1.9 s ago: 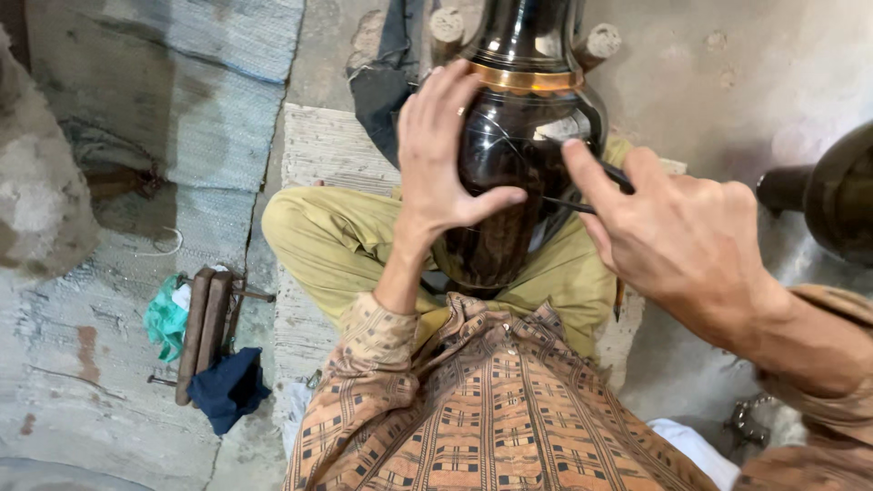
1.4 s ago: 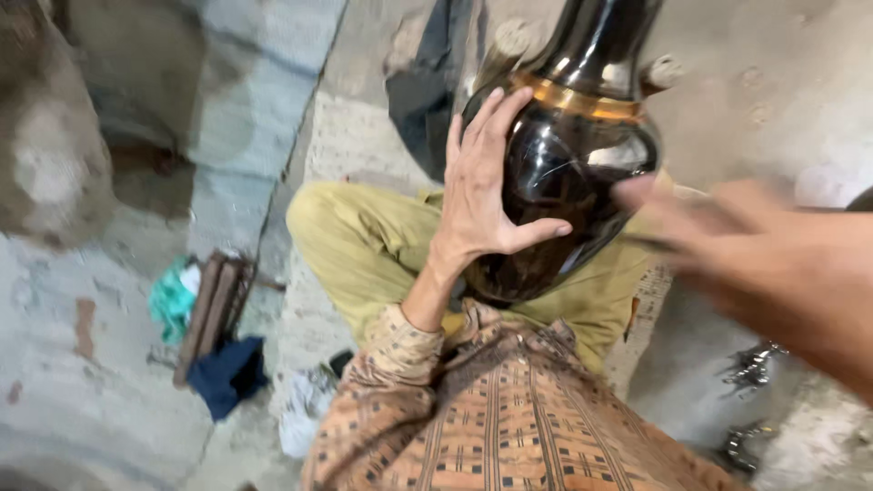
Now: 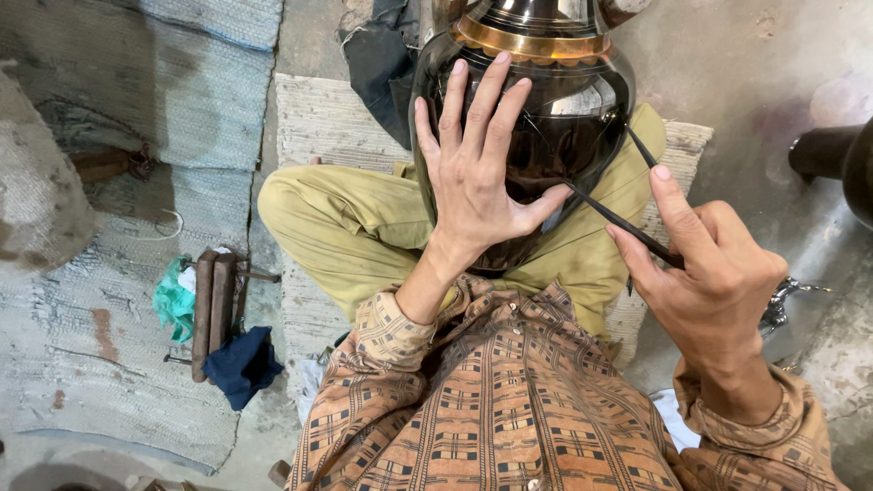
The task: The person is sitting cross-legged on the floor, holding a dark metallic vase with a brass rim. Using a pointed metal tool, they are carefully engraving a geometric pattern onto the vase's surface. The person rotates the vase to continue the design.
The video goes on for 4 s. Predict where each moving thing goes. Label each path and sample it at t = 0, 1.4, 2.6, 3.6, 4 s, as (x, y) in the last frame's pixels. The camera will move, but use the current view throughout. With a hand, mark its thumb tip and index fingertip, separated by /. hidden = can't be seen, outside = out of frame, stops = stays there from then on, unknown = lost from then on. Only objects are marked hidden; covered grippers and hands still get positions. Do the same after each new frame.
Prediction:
pointed metal divider compass: (644, 199) (639, 200) (603, 161) (641, 160) (606, 162)
left hand: (570, 184)/(521, 80) (567, 183)/(519, 83) (560, 188)/(501, 71) stops
right hand: (619, 230)/(657, 168) (615, 229)/(655, 165) (637, 171)/(575, 128) (617, 205)/(612, 118) (625, 182)/(575, 136)

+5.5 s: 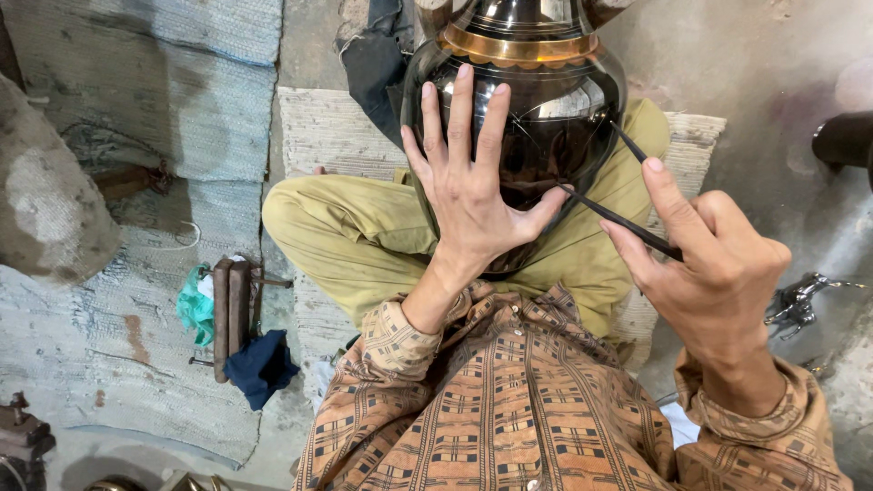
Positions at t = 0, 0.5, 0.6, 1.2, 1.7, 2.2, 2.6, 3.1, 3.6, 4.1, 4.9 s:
pointed metal divider compass: (637, 195) (639, 197) (638, 197) (632, 193) (592, 162) (597, 157) (632, 162) (640, 171) (637, 178) (660, 188) (670, 137)
right hand: (611, 225)/(654, 161) (612, 227)/(655, 166) (611, 227)/(654, 163) (607, 222)/(629, 154) (618, 180)/(563, 135) (610, 188)/(565, 128) (608, 205)/(606, 116) (612, 211)/(636, 123) (611, 217)/(644, 139) (626, 212)/(667, 130) (631, 141)/(646, 150)

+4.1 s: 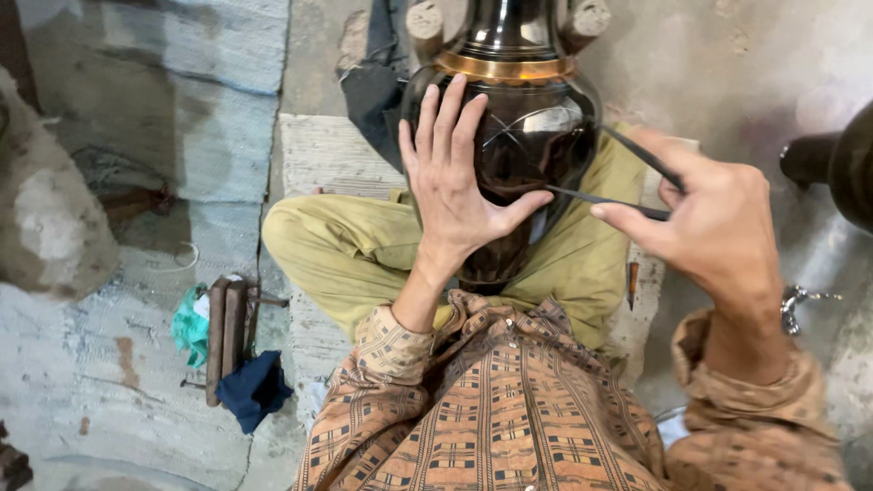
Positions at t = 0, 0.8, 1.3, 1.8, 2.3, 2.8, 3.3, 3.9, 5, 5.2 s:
pointed metal divider compass: (636, 184) (643, 143) (636, 180) (625, 202) stops
left hand: (549, 191)/(476, 97) (392, 155)/(401, 105) (400, 148)/(379, 108) (551, 192)/(489, 114) unknown
right hand: (607, 208)/(637, 132) (608, 147)/(623, 156) (591, 203)/(623, 167) (596, 221)/(638, 169) (603, 223)/(632, 169) (600, 222)/(626, 169) (596, 223)/(619, 163) (600, 229)/(626, 169) (604, 231)/(631, 173) (596, 227)/(626, 171)

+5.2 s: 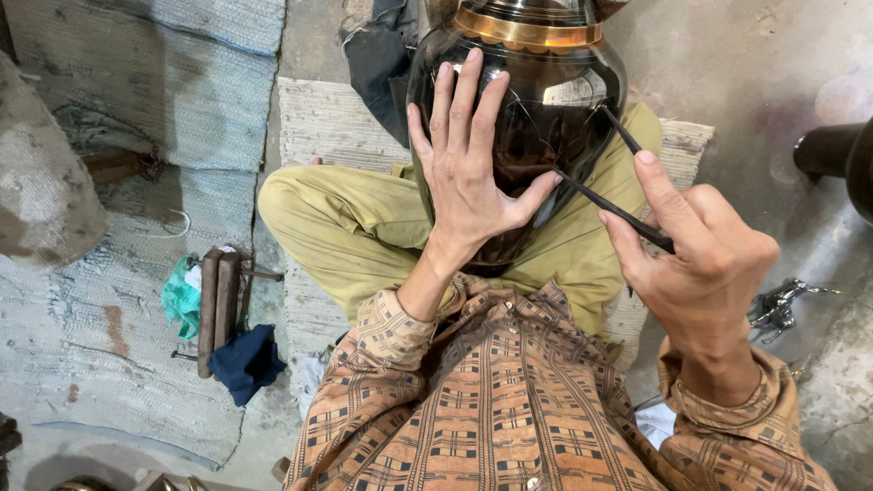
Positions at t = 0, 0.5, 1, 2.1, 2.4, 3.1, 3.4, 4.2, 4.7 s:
pointed metal divider compass: (630, 187) (628, 182) (596, 149) (609, 137) (638, 147) (612, 152) (630, 171) (636, 180) (633, 182)
left hand: (558, 170)/(498, 76) (554, 174)/(493, 73) (552, 168)/(482, 47) (548, 169)/(484, 53) (549, 169)/(488, 53) (550, 169)/(487, 55) (552, 183)/(490, 60) (568, 169)/(514, 69) (571, 171)/(513, 71)
right hand: (602, 212)/(642, 154) (600, 215)/(634, 150) (608, 175)/(568, 119) (607, 180)/(586, 98) (611, 189)/(618, 99) (603, 193)/(598, 116) (611, 212)/(631, 134) (606, 211)/(652, 143) (607, 214)/(647, 148)

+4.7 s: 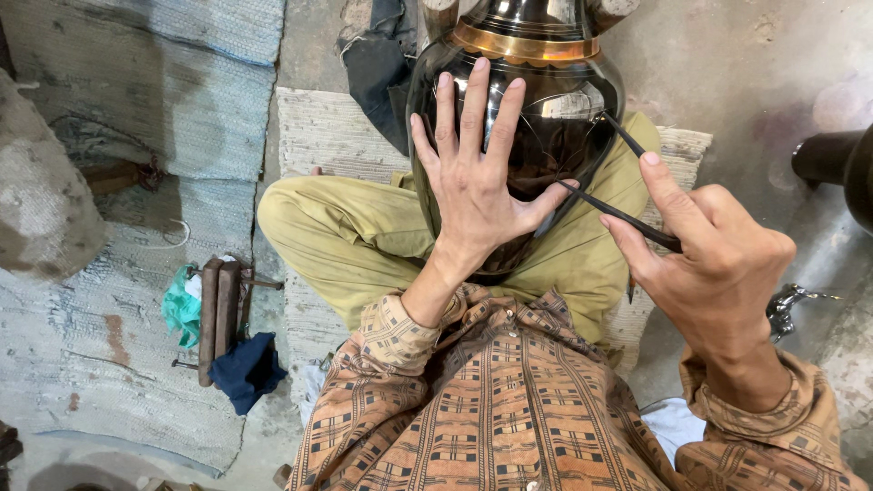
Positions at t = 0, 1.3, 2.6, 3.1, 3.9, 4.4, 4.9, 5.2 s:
pointed metal divider compass: (634, 191) (594, 153) (634, 162) (633, 174) (659, 92) (657, 142) (656, 168) (646, 196)
left hand: (572, 179)/(514, 82) (555, 178)/(490, 63) (555, 178)/(496, 68) (555, 183)/(496, 71) (505, 192)/(395, 99) (406, 150)/(413, 72) (436, 154)/(384, 88) (564, 183)/(509, 94)
right hand: (609, 222)/(648, 157) (613, 177)/(568, 121) (608, 204)/(638, 117) (607, 216)/(646, 137) (623, 88)/(641, 94) (621, 146)/(635, 152) (601, 200)/(647, 154) (611, 215)/(667, 169)

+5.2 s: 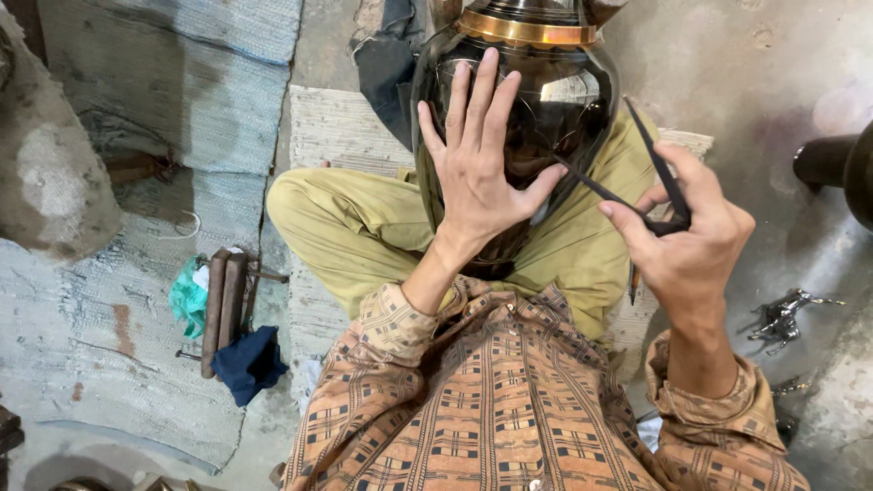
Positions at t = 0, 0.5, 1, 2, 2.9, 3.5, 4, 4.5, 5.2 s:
pointed metal divider compass: (641, 181) (635, 182) (634, 182) (619, 157) (587, 121) (608, 128) (630, 157) (631, 160) (594, 137)
left hand: (562, 169)/(509, 77) (560, 161)/(503, 75) (561, 161)/(502, 75) (558, 165)/(507, 41) (553, 165)/(502, 47) (554, 163)/(504, 46) (563, 165)/(513, 54) (562, 163)/(512, 57) (559, 162)/(500, 50)
right hand: (608, 201)/(662, 153) (606, 200)/(652, 145) (606, 202)/(647, 148) (597, 186)/(600, 125) (600, 164)/(561, 93) (597, 164)/(576, 89) (610, 195)/(636, 120) (607, 191)/(637, 117) (592, 155)/(567, 104)

